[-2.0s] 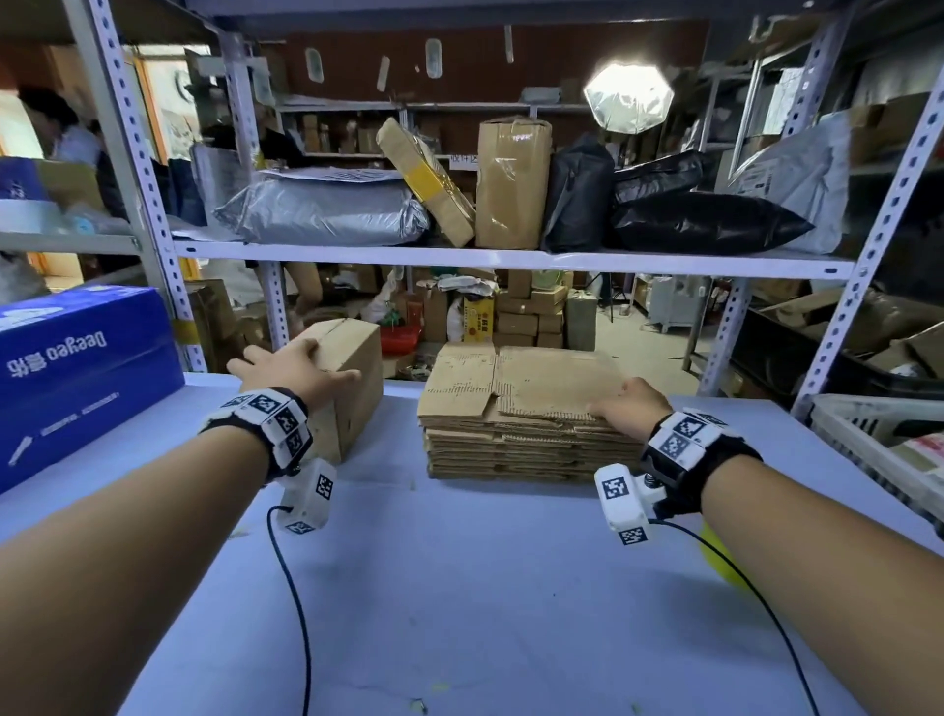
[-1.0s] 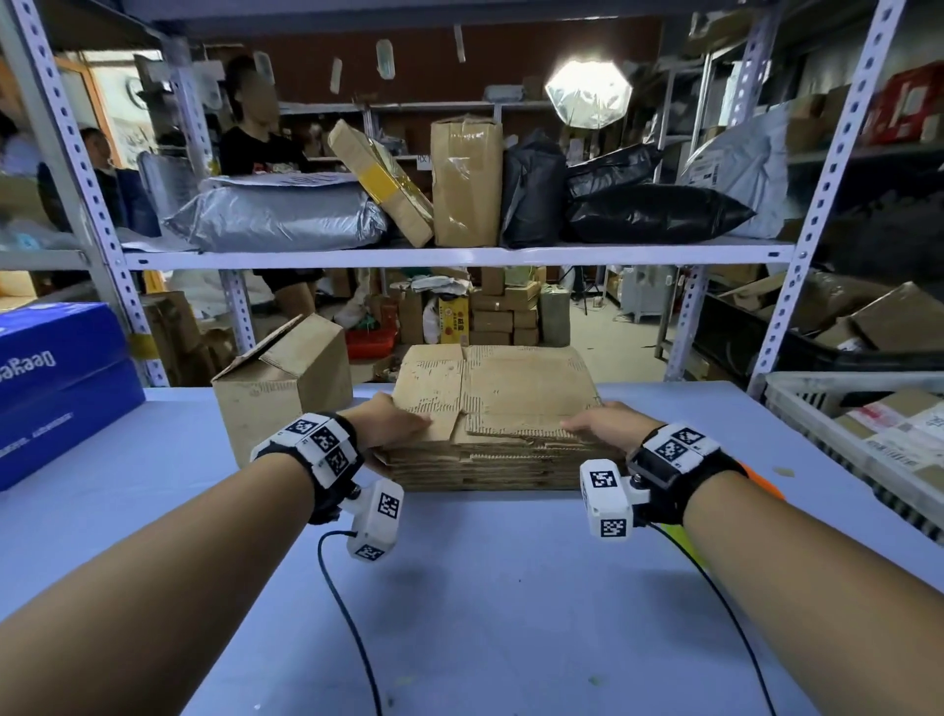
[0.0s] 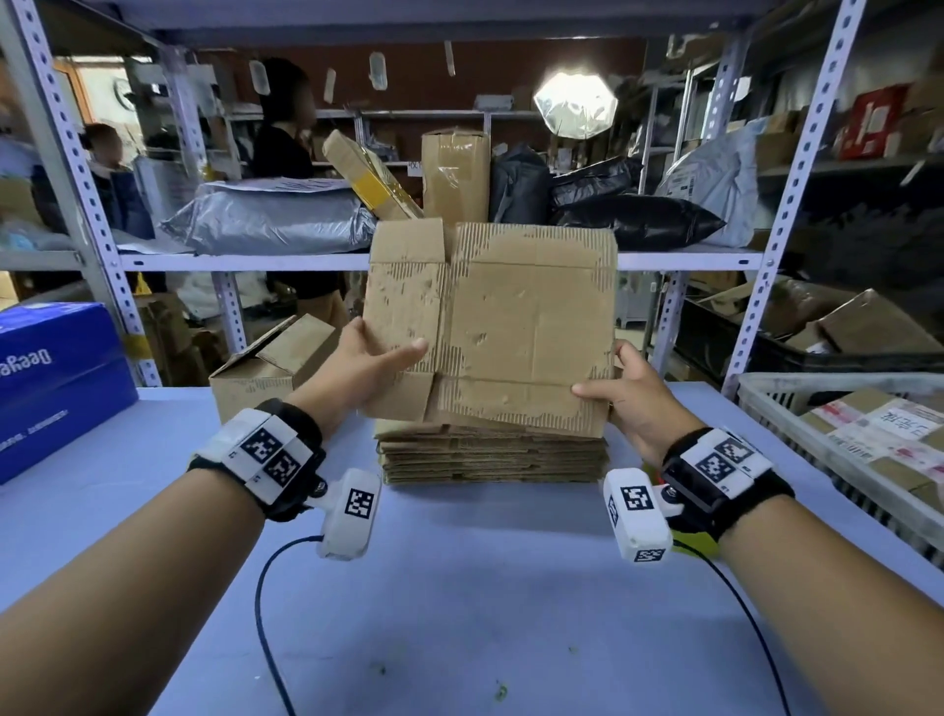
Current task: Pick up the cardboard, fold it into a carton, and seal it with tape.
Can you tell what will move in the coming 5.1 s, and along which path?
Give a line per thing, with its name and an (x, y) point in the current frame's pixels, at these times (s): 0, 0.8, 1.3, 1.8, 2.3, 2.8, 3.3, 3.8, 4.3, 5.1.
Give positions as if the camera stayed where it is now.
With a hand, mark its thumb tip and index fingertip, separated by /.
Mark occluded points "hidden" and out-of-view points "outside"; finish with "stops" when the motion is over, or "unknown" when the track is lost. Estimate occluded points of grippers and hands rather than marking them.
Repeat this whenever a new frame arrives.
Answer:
brown cardboard carton with white labels: (491, 328) (482, 424) (482, 438) (488, 439) (488, 444) (482, 443) (483, 449) (486, 445) (486, 451) (491, 467)
left hand: (429, 341)/(387, 326) (433, 443)/(419, 353) (424, 419)/(379, 314) (434, 418)/(395, 313) (407, 312)/(422, 348) (431, 345)/(442, 354) (436, 340)/(429, 305) (428, 410)/(437, 391) (411, 374)/(390, 314) (469, 435)/(468, 363)
right hand: (571, 389)/(580, 356) (550, 385)/(594, 299) (555, 420)/(573, 314) (543, 433)/(566, 318) (540, 441)/(564, 325) (536, 440)/(558, 329) (534, 442)/(526, 369) (550, 385)/(532, 373) (560, 371)/(558, 336) (542, 443)/(529, 370)

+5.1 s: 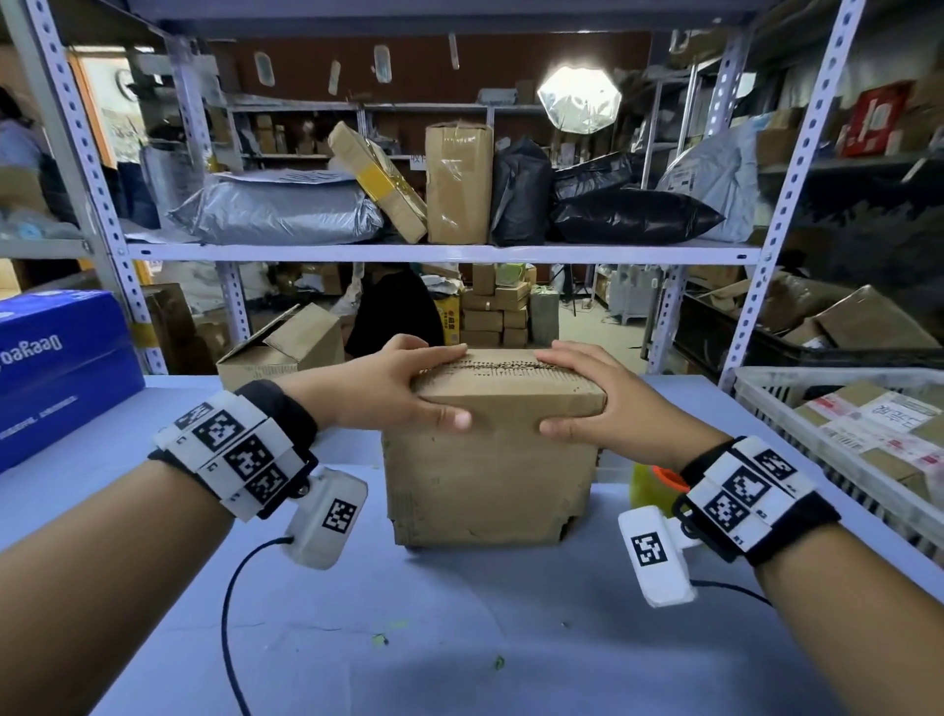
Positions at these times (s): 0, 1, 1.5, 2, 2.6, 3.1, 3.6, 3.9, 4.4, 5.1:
brown cardboard carton with white labels: (491, 449) (497, 500) (502, 504) (502, 502) (504, 505) (507, 510) (500, 507) stops
orange tape dispenser with yellowish tape roll: (658, 487) (658, 487) (658, 487) (672, 482) (607, 337) (555, 349) (564, 357) (561, 357) (556, 360) (558, 345)
left hand: (471, 416)/(470, 350) (479, 499)/(481, 401) (534, 493)/(525, 394) (535, 490)/(527, 394) (534, 491)/(525, 395) (534, 493)/(524, 400) (516, 433)/(518, 392) (475, 289)/(497, 332) (479, 333)/(487, 338) (454, 307)/(460, 306)
right hand: (540, 426)/(529, 357) (546, 492)/(529, 411) (597, 398)/(582, 376) (670, 478)/(710, 490) (612, 346)/(606, 305) (587, 340)/(557, 300) (586, 346)/(555, 311) (581, 348)/(554, 314) (579, 350)/(547, 311) (580, 329)/(542, 287)

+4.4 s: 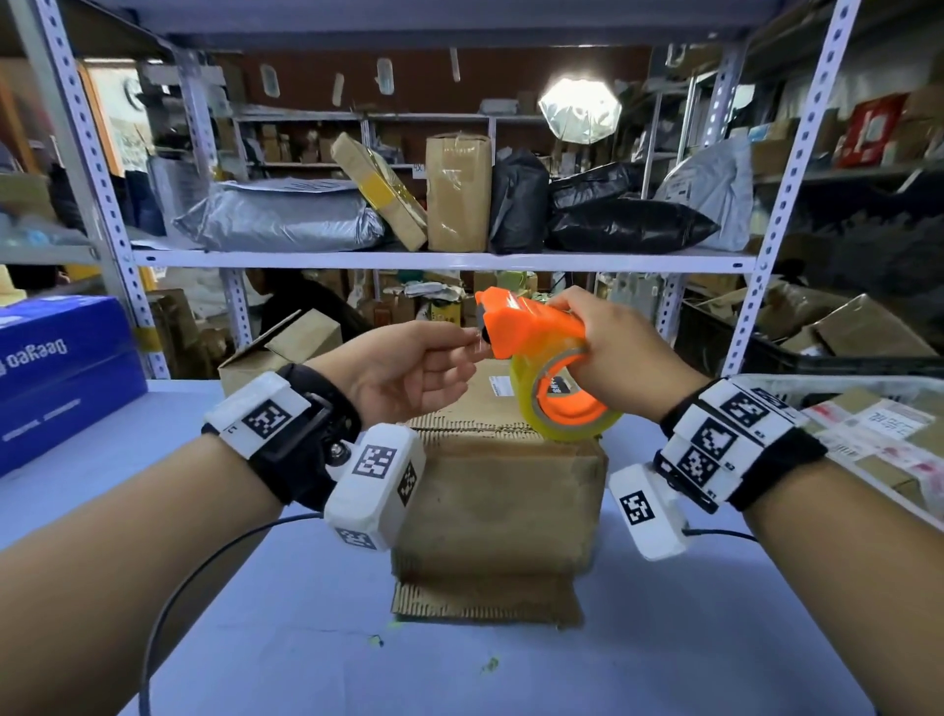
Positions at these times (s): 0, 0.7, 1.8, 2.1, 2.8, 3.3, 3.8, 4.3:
orange tape dispenser with yellowish tape roll: (550, 365) (551, 350) (558, 385) (553, 387) (559, 386) (563, 384) (563, 385) (572, 383)
left hand: (475, 338)/(483, 343) (451, 312)/(456, 312) (378, 409)/(364, 429) (389, 426)/(383, 441) (365, 391)/(365, 407) (401, 438)/(406, 462) (397, 414)/(390, 414) (438, 356)/(470, 369)
right hand: (573, 355)/(542, 318) (574, 335)/(537, 294) (577, 357)/(529, 340) (572, 360)/(524, 342) (574, 363)/(525, 339) (578, 366)/(530, 335) (580, 367)/(530, 335) (586, 363)/(539, 332)

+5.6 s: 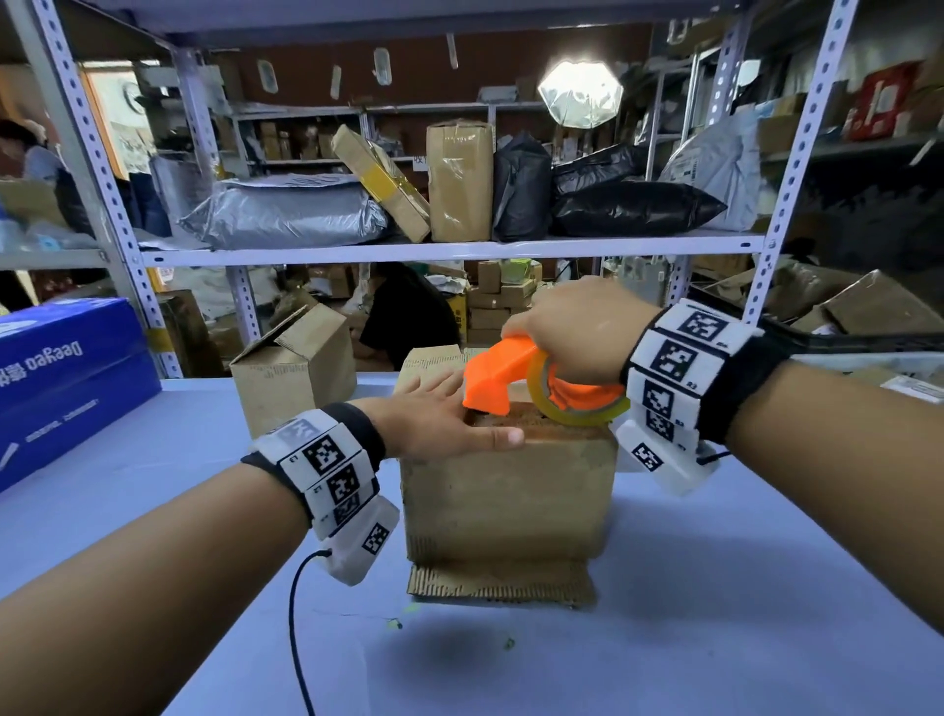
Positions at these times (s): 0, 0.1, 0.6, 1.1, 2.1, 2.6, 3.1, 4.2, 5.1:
orange tape dispenser with yellowish tape roll: (546, 379) (557, 377) (576, 367) (737, 425) (702, 476) (707, 478) (711, 476) (728, 491) (709, 497)
left hand: (523, 434)/(501, 370) (525, 437)/(500, 369) (520, 437)/(488, 368) (512, 434)/(475, 374) (619, 451)/(590, 389) (535, 411)/(483, 376) (600, 460)/(562, 386) stops
right hand: (561, 338)/(507, 336) (568, 331)/(490, 325) (592, 329)/(503, 319) (733, 404)/(642, 372) (655, 458)/(631, 426) (658, 459)/(629, 427) (695, 455)/(644, 421) (708, 452)/(659, 428) (670, 459)/(639, 470)

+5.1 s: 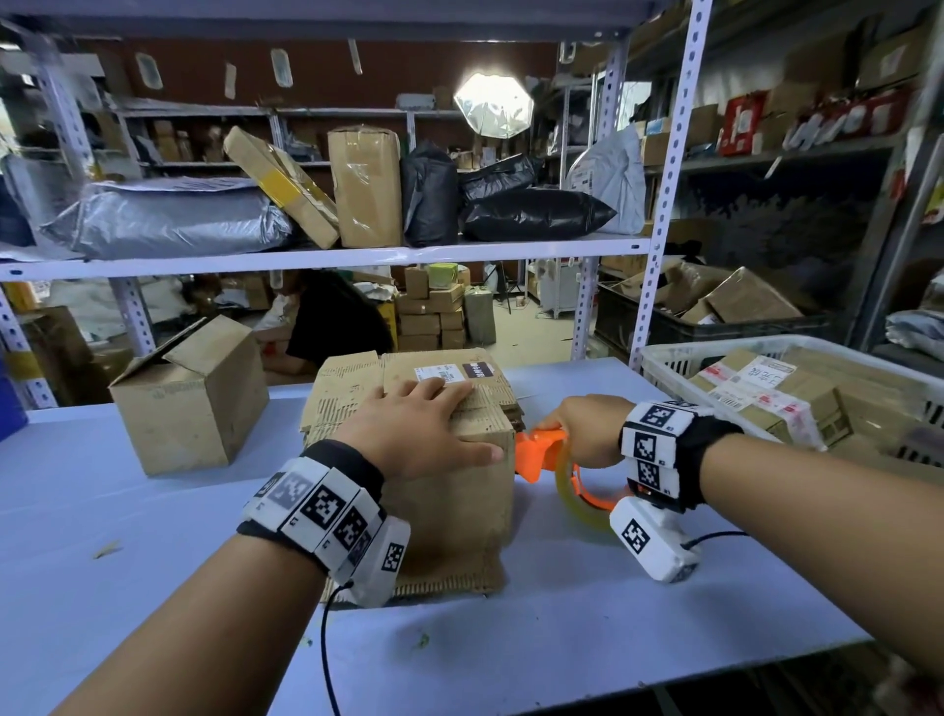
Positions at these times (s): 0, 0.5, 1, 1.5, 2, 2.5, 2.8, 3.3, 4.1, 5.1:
brown cardboard carton with white labels: (435, 499) (438, 499) (438, 500) (438, 499) (425, 489) (412, 494) (411, 492) (414, 490) (406, 419) (392, 464)
orange tape dispenser with yellowish tape roll: (575, 472) (619, 467) (608, 449) stops
left hand: (502, 449)/(472, 383) (501, 450)/(472, 384) (502, 450)/(473, 382) (500, 442)/(474, 383) (422, 412)/(430, 387) (404, 397)/(381, 384) (350, 404)/(359, 375) (341, 408)/(353, 400) (257, 337)/(275, 341) (331, 425)/(288, 347)
right hand: (573, 445)/(548, 458) (631, 471)/(644, 466) (584, 416)/(598, 383) (478, 381)/(440, 402) (473, 390)/(458, 393) (422, 393)/(457, 366) (460, 409)/(466, 376) (444, 405)/(454, 412) (519, 331)/(510, 329) (458, 396)/(467, 376)

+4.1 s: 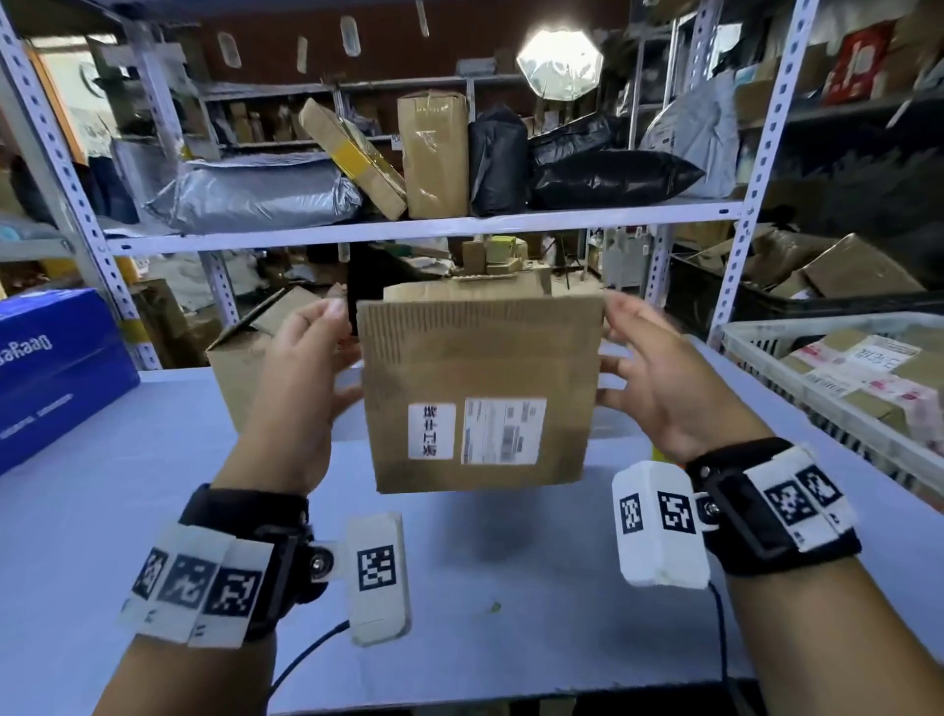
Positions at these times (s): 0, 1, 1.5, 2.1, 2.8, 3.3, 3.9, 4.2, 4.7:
brown cardboard carton with white labels: (481, 390) (463, 434) (465, 444) (448, 432) (370, 279) (429, 323) (420, 295) (360, 345) (348, 357)
left hand: (341, 304)/(356, 309) (405, 393)/(363, 316) (408, 393)/(404, 369) (395, 431)/(413, 363) (329, 283)/(310, 272) (365, 319)/(379, 333) (366, 287)/(367, 298) (391, 332)/(344, 322) (382, 354)/(339, 340)
right hand: (602, 301)/(589, 300) (530, 368)/(538, 349) (525, 383)/(513, 328) (508, 362)/(487, 340) (527, 378)/(543, 382) (531, 381)/(557, 383) (569, 383)/(593, 387) stops

